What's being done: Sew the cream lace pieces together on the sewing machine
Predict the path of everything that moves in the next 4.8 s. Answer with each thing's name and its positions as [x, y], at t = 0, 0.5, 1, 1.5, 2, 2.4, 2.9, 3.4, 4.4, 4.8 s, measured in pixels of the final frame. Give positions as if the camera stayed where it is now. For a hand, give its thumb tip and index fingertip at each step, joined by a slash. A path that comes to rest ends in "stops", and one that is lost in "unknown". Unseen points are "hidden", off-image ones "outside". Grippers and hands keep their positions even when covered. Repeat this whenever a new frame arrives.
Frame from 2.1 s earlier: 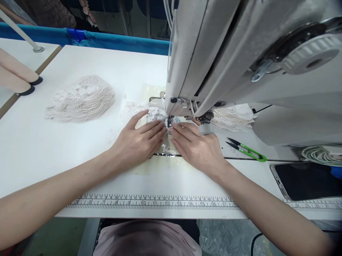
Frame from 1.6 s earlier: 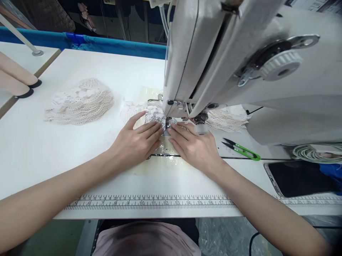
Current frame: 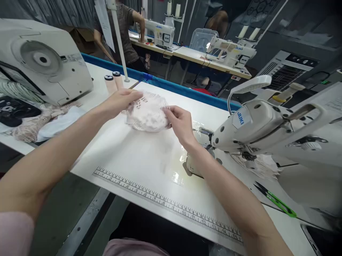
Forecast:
cream lace piece: hidden hidden hidden hidden hidden [254, 156] [244, 177] [210, 203] [207, 189] [207, 189]
stack of cream lace pieces: [149, 118] [149, 118] [148, 120] [151, 124] [148, 130] [147, 127] stops
left hand: [143, 95]/[143, 104] [146, 103]/[144, 103] [166, 100]/[160, 105] [163, 114]/[160, 112] [164, 120]/[161, 115] unknown
right hand: [165, 109]/[162, 115] [168, 107]/[166, 108] [163, 143]/[157, 142] [147, 149]/[144, 139] [205, 183]/[197, 177] [263, 157]/[260, 156] [253, 178]/[249, 180] [235, 211]/[228, 196] [215, 173]/[217, 174] [218, 176]/[218, 172]

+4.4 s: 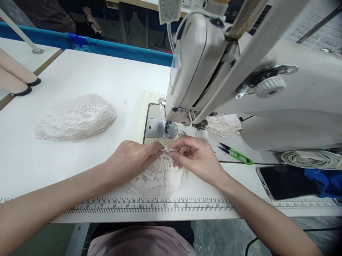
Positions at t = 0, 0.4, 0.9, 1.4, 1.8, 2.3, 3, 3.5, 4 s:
cream lace piece: [158, 176] [157, 177] [157, 177] [157, 177] [158, 180] [161, 172] [164, 160] [166, 155] [167, 154]
left hand: [160, 151]/[159, 152] [156, 151]/[158, 152] [157, 151]/[159, 154] [159, 154]/[164, 150] [158, 156]/[169, 154] [157, 150]/[159, 139] [164, 151]/[172, 142] [167, 150]/[171, 137] [167, 149]/[170, 137]
right hand: [166, 154]/[171, 153] [170, 157]/[168, 152] [170, 157]/[168, 153] [176, 157]/[169, 157] [171, 167]/[173, 170] [168, 143]/[168, 146] [173, 144]/[171, 137] [173, 142]/[173, 133] [173, 142]/[173, 132]

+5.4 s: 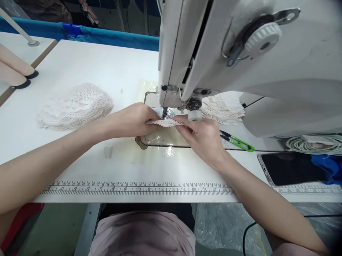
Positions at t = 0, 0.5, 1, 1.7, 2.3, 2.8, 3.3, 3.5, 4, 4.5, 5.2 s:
cream lace piece: [165, 123] [165, 130] [163, 127] [162, 122] [161, 120] [160, 120] [159, 113] [158, 110] stops
left hand: [157, 127]/[149, 132] [159, 140]/[166, 136] [157, 138]/[166, 132] [156, 129]/[167, 124] [160, 131]/[163, 133] [154, 139]/[165, 132] [157, 128]/[166, 125] [159, 125]/[165, 123] [160, 119]/[163, 123] [158, 137]/[164, 128] [158, 134]/[166, 127]
right hand: [179, 123]/[173, 123] [176, 139]/[170, 142] [174, 136]/[169, 139] [176, 127]/[168, 128] [171, 129]/[166, 131] [172, 134]/[165, 136] [171, 125]/[166, 125] [170, 123]/[166, 123] [169, 121]/[167, 122] [170, 132]/[166, 130] [169, 131]/[165, 125]

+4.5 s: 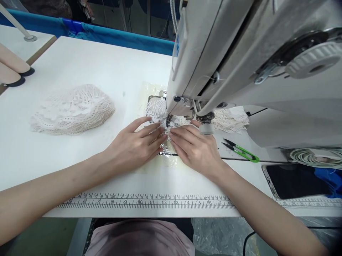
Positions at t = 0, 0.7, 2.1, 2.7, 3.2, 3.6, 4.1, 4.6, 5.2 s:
cream lace piece: [161, 117] [162, 115] [161, 111] [162, 139] [165, 145] [168, 147] [169, 146] [168, 137] [169, 136]
left hand: [162, 146]/[168, 136] [162, 142]/[170, 135] [164, 139]/[170, 132] [155, 132]/[156, 127] [163, 141]/[169, 133] [166, 145]/[170, 133] [166, 143]/[169, 131] [162, 156]/[165, 147] [159, 145]/[168, 138]
right hand: [174, 141]/[170, 137] [174, 139]/[169, 132] [173, 135]/[171, 125] [179, 138]/[169, 134] [179, 137]/[172, 129] [175, 136]/[174, 123] [174, 135]/[173, 125] [170, 153]/[171, 142] [182, 146]/[170, 145]

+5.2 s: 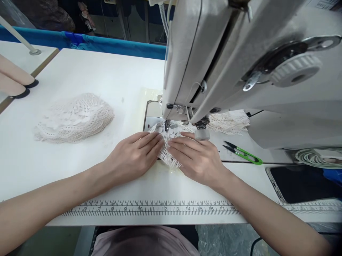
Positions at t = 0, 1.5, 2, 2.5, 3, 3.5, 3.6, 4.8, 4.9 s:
cream lace piece: [168, 141] [165, 133] [164, 131] [164, 126] [160, 121] [157, 114] [158, 114] [151, 164] [149, 162]
left hand: [157, 150]/[166, 142] [163, 152]/[168, 143] [165, 156]/[166, 142] [164, 152]/[165, 138] [164, 148]/[165, 134] [163, 142]/[165, 130] [163, 142]/[165, 130] [160, 146]/[153, 146] [163, 144]/[156, 145]
right hand: [181, 151]/[169, 149] [174, 147]/[168, 142] [171, 148]/[168, 143] [170, 146]/[169, 139] [170, 143]/[168, 136] [171, 141]/[170, 132] [173, 141]/[171, 131] [166, 150]/[165, 141] [160, 161]/[159, 148]

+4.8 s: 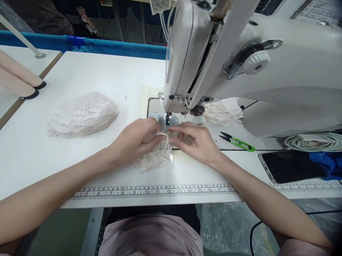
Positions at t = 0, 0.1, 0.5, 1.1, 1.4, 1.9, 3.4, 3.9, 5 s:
cream lace piece: [156, 151] [155, 149] [156, 151] [157, 144] [158, 146] [156, 149] [158, 136] [160, 135] [160, 129]
left hand: [163, 135]/[157, 136] [166, 132]/[160, 134] [170, 142]/[164, 134] [164, 140]/[163, 137] [155, 138]/[158, 139] [156, 139]/[163, 142] [167, 141]/[170, 130] [168, 140]/[171, 130] [154, 146]/[157, 144]
right hand: [169, 139]/[167, 132] [164, 148]/[163, 137] [166, 147]/[168, 140] [172, 138]/[170, 135] [173, 139]/[169, 139] [177, 149]/[170, 149] [179, 134]/[170, 129] [179, 133]/[172, 126] [179, 137]/[169, 136]

